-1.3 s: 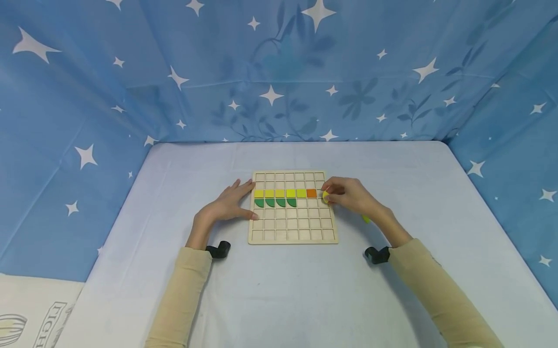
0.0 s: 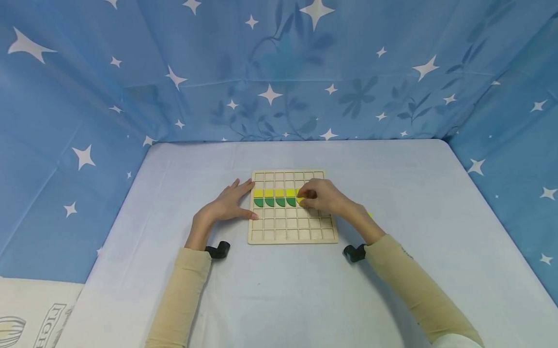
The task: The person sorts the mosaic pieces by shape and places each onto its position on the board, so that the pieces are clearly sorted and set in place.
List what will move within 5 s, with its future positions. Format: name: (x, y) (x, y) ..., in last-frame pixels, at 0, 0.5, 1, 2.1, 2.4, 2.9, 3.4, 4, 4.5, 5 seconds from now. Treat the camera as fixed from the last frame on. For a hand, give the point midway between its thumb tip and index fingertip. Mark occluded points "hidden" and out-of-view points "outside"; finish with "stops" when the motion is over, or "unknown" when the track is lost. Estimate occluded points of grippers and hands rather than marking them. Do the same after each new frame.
yellow quarter-circle mosaic piece: (370, 216) hidden hidden (367, 218) (367, 214) (375, 222) (366, 215) (352, 206) (333, 201) (316, 200)
right hand: (304, 201) (306, 201) (321, 201) (369, 214) (370, 217) (371, 217) (368, 216) (356, 208) (336, 199) (319, 197)

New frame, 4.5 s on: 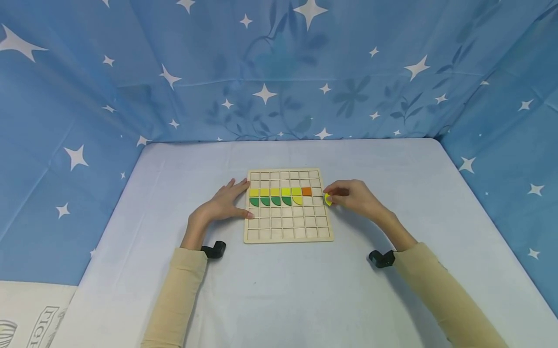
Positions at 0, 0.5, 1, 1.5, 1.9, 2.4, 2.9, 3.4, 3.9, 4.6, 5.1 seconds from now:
yellow quarter-circle mosaic piece: (328, 199) (312, 198) stops
yellow quarter-circle mosaic piece: (348, 205) (348, 205) (348, 205) (348, 205) (348, 205) (348, 205) (348, 203) (348, 204) (348, 199) (329, 194) (319, 197)
right hand: (331, 198) (314, 195) (311, 198) (313, 199) (327, 196) (345, 196) (354, 203) (355, 206) (350, 200) (333, 191) (323, 194)

